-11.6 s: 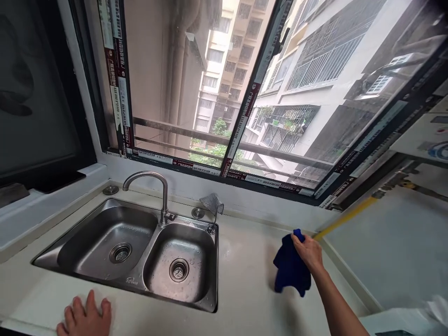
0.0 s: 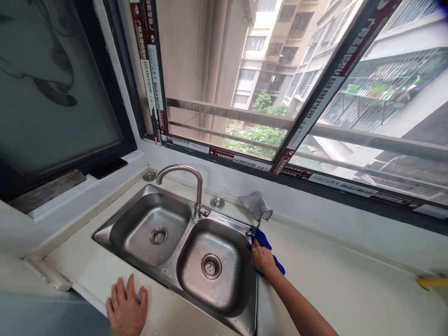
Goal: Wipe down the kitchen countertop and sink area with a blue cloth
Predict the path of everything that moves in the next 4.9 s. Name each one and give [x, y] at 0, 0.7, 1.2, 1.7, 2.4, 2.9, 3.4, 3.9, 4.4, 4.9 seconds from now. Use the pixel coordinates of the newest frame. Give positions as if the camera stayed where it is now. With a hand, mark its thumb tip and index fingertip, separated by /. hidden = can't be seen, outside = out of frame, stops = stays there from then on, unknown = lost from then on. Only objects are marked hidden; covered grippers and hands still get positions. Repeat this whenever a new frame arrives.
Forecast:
blue cloth: [265, 250] outside [288, 310] [278, 232] [268, 299] outside [165, 302] outside [194, 315] [168, 287]
left hand: [138, 289]/[130, 278] [140, 289]/[130, 277] [143, 287]/[132, 274] [145, 284]/[132, 273] [145, 291]/[134, 277] [127, 279]/[124, 265] [130, 279]/[127, 264] [131, 280]/[128, 264] [129, 281]/[127, 267] [127, 282]/[126, 268]
right hand: [255, 257]/[251, 248] outside [286, 323]/[275, 294] [266, 227]/[267, 220] [256, 308]/[254, 289] [213, 316]/[215, 315] [149, 326]/[152, 301] outside [177, 319]/[178, 297] [159, 269]/[159, 265]

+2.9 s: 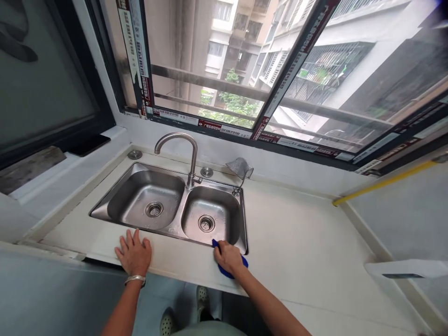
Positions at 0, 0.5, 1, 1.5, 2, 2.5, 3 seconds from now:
blue cloth: [227, 259] [180, 247] [280, 274] [204, 250] [178, 240] [184, 201] [186, 193]
right hand: [218, 247]/[219, 247] [171, 265]/[168, 249] [274, 282]/[273, 265] [192, 255]/[189, 243] [167, 228]/[165, 227] [177, 193]/[176, 192] [181, 194]/[181, 192]

